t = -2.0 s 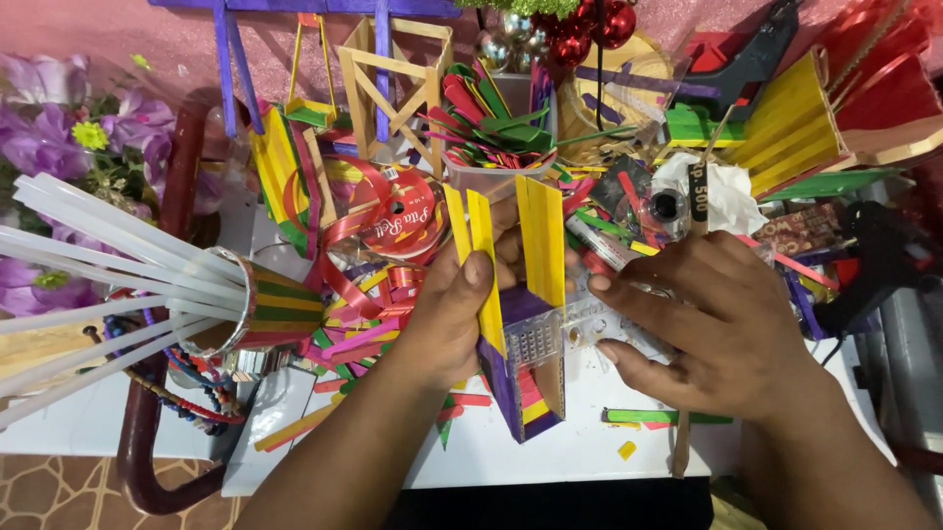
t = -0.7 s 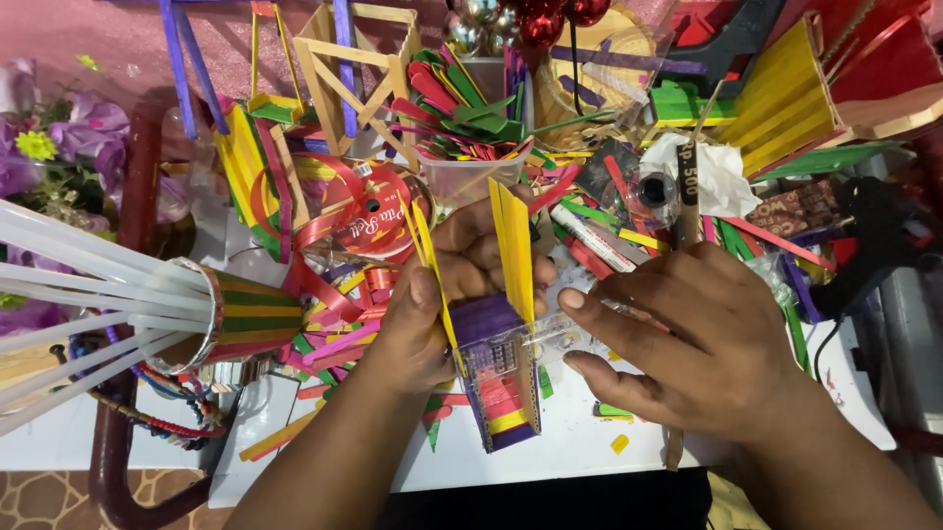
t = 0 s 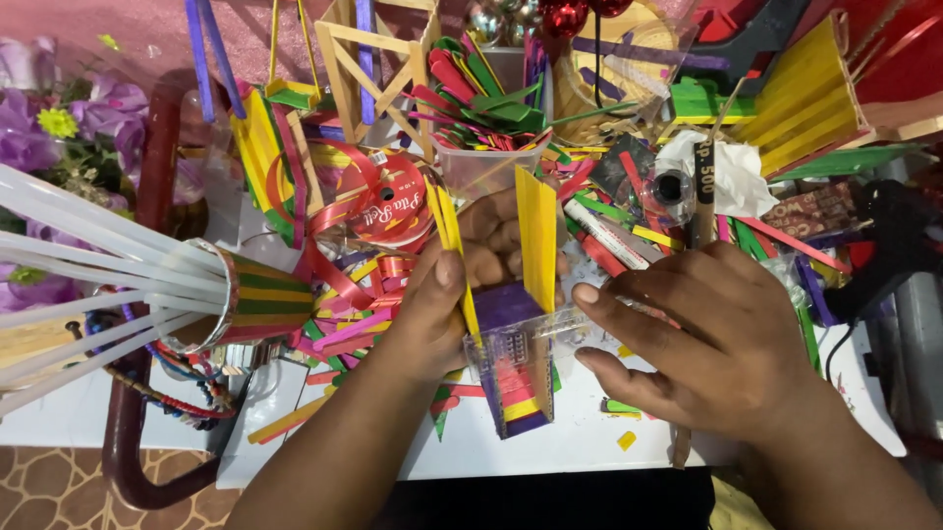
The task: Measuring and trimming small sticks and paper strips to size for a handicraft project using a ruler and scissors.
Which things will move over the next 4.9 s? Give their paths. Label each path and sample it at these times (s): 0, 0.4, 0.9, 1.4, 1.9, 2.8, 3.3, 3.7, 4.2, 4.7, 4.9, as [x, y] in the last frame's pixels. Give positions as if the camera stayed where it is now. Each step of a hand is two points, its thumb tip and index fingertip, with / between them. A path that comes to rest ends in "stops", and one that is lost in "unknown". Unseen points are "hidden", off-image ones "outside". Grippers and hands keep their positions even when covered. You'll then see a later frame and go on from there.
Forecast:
purple and yellow popsicle-stick model: [504, 306] [494, 299] [492, 302] [520, 272] [545, 250] [527, 266] [525, 266] [536, 245] [544, 221] [554, 241] [577, 258]
clear plastic ruler: [572, 322] [574, 325] [578, 322] [591, 303] [610, 281] [658, 271] [678, 225] [683, 232] [646, 253] [800, 129] [699, 162]
left hand: [451, 261]/[538, 192] [440, 244]/[520, 180] [435, 243]/[528, 249] [515, 226]/[523, 181] [531, 259]/[536, 190] [516, 310]/[533, 234] [504, 307]/[522, 234] [530, 284]/[518, 214] [548, 266]/[509, 202] [542, 274]/[544, 208] [567, 294]/[573, 233]
right hand: [578, 351]/[585, 296] [578, 354]/[584, 301] [583, 351]/[588, 296] [592, 332]/[600, 274] [619, 307]/[630, 247] [640, 285]/[670, 254] [730, 252]/[696, 240] [707, 242]/[688, 281] [666, 279]/[648, 218] [673, 247]/[680, 261] [693, 232]/[667, 249]

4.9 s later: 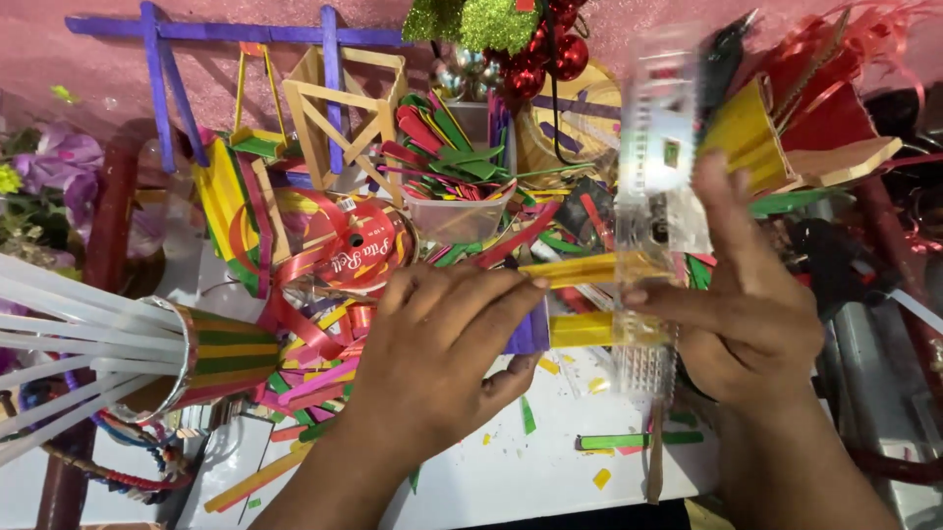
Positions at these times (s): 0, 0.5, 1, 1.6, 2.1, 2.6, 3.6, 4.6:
purple and yellow popsicle-stick model: [545, 309] [556, 323] [561, 331] stops
clear plastic ruler: [653, 221] [674, 194] [631, 199] [629, 208] [625, 215] [622, 214] [615, 213] [621, 219]
left hand: [537, 344]/[540, 286] [533, 360]/[555, 304] [532, 371]/[557, 315] [536, 369]/[561, 312] [542, 364]/[560, 309] stops
right hand: [651, 285]/[629, 301] [638, 317]/[627, 278] [618, 342]/[598, 282] [607, 340]/[603, 272] [601, 340]/[601, 274] [601, 340]/[594, 280] [600, 345]/[591, 286] [602, 341]/[598, 276]

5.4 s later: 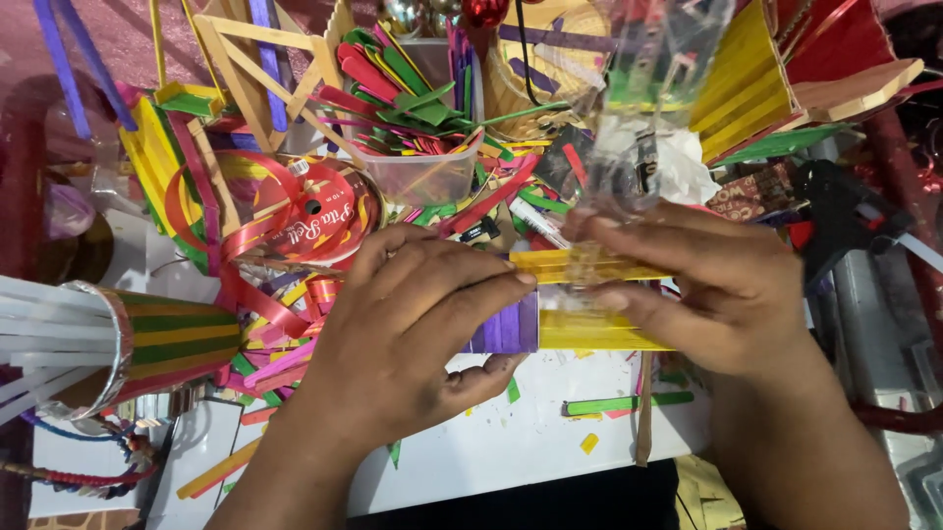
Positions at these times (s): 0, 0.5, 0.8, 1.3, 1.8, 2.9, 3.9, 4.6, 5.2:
purple and yellow popsicle-stick model: [535, 309] [512, 295] [527, 293] [529, 350] [505, 339] [459, 314] [583, 254] [541, 330] [537, 339]
clear plastic ruler: [637, 147] [721, 126] [694, 149] [725, 183] [653, 180] [650, 148] [608, 103] [817, 108] [723, 167]
left hand: [524, 342]/[522, 279] [502, 347]/[504, 229] [507, 352]/[520, 228] [535, 400]/[542, 263] [540, 398]/[536, 267] [423, 259]/[453, 219] [470, 314]/[443, 273] [507, 389]/[515, 282] [541, 381]/[526, 297]
right hand: [597, 301]/[603, 229] [714, 235]/[708, 171] [706, 278]/[685, 206] [752, 285]/[733, 219] [675, 311]/[644, 243] [630, 260]/[631, 223] [574, 362]/[559, 292] [772, 201]/[809, 132] [722, 253]/[723, 180]

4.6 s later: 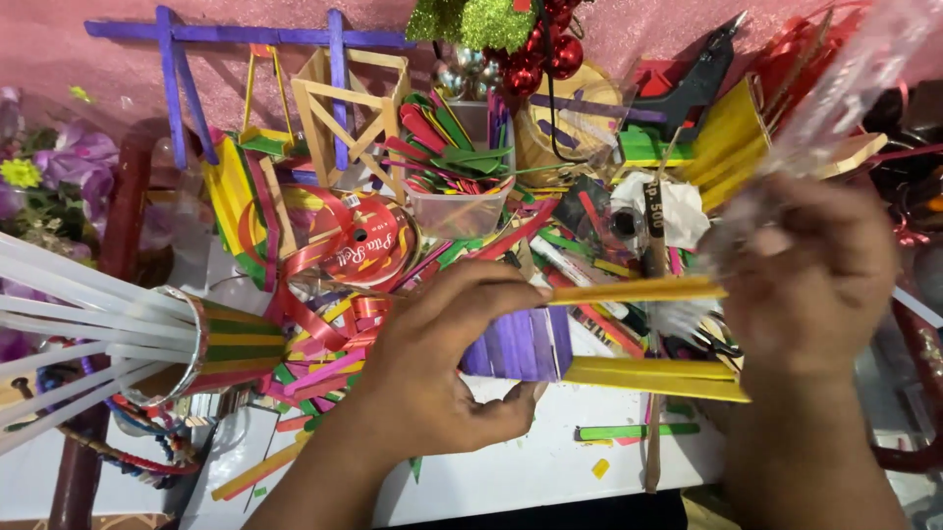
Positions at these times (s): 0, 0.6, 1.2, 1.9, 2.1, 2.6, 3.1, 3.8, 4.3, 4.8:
purple and yellow popsicle-stick model: [563, 342] [559, 352] [556, 360] [554, 353] stops
clear plastic ruler: [788, 169] [715, 213] [627, 222] [630, 226] [630, 229] [628, 229] [632, 227] stops
left hand: [532, 394]/[543, 299] [561, 388]/[550, 313] [567, 400]/[554, 322] [566, 389]/[550, 315] [566, 389]/[551, 312] [565, 391]/[550, 314] [566, 389]/[553, 320] [568, 380]/[553, 320] stops
right hand: [757, 242]/[783, 188] [717, 285]/[716, 224] [625, 310]/[603, 263] [623, 299]/[609, 250] [619, 299]/[608, 251] [620, 304]/[606, 253] [617, 307]/[604, 266] [613, 305]/[601, 270] [618, 313]/[607, 282] [618, 309]/[607, 273]

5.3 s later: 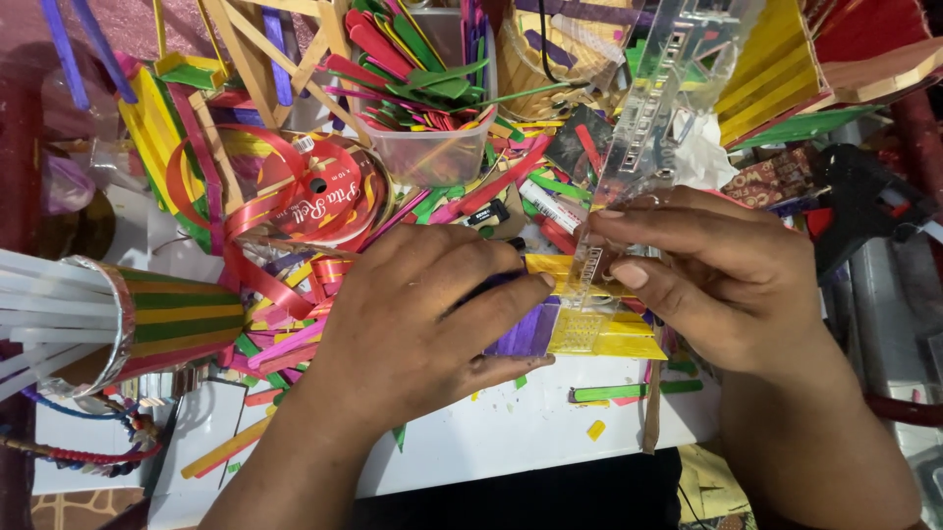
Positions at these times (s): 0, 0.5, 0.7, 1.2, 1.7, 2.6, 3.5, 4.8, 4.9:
purple and yellow popsicle-stick model: [554, 317] [510, 286] [520, 323] [502, 444] stops
clear plastic ruler: [648, 159] [809, 159] [816, 145] [799, 132] [779, 120] [756, 109] [720, 110] [605, 216] [605, 216]
red craft stick: hidden [578, 257] [578, 257] [619, 287] [608, 275] [608, 225] [579, 220] [488, 251] [488, 248]
black-handled scissors: [689, 309] [689, 309] [689, 309] [689, 309] [689, 309] [689, 309] hidden [753, 312] [766, 315]
left hand: [562, 352]/[539, 282] [525, 332]/[494, 237] [535, 372]/[517, 288] [573, 276]/[574, 284] [566, 264]/[574, 267] [536, 249]/[565, 231] [542, 268]/[549, 232] [486, 256]/[488, 235] [486, 255]/[486, 235]
right hand: [619, 267]/[608, 220] [834, 173]/[870, 109] [831, 170]/[909, 65] [795, 145]/[902, 30] [789, 140]/[894, 27] [735, 166]/[817, 63] [629, 224]/[710, 115] [773, 355]/[736, 283] [806, 369]/[774, 293]

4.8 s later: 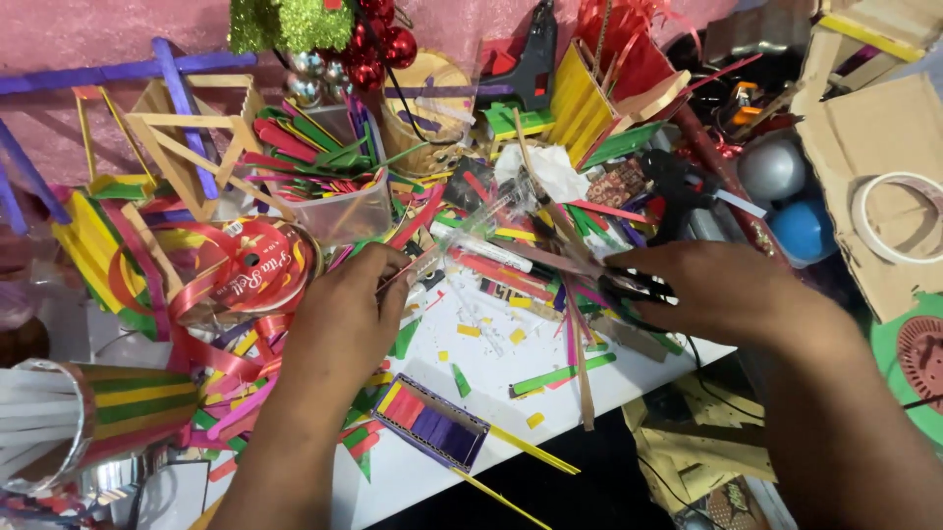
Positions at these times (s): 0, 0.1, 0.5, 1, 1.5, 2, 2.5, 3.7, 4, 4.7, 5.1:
clear plastic ruler: [479, 225] [479, 225] [479, 225] hidden hidden hidden hidden [482, 264] [476, 256] [483, 266] [479, 265]
red craft stick: [401, 275] [400, 273] [417, 266] [453, 288] [458, 303] [469, 304] [436, 270] [341, 251] [384, 252] [413, 261] [409, 261]
black-handled scissors: [611, 277] [618, 276] [644, 323] [573, 352] [533, 329] [534, 333] [633, 273] stops
left hand: [403, 283]/[402, 266] [404, 283]/[401, 266] [405, 281]/[402, 275] [452, 294]/[468, 265] [467, 309]/[477, 293] [464, 303]/[489, 294] [428, 288]/[447, 244] [298, 253]/[265, 247] [329, 263]/[318, 249] [337, 289]/[340, 274] [334, 287]/[338, 275]
right hand: [641, 308]/[606, 263] [662, 310]/[629, 262] [692, 353]/[641, 308] [560, 396]/[544, 311] [532, 393]/[520, 307] [523, 381]/[521, 321] [647, 303]/[643, 239] [503, 285]/[478, 236] [473, 274]/[430, 260] [478, 280]/[439, 273] [479, 279]/[436, 272]

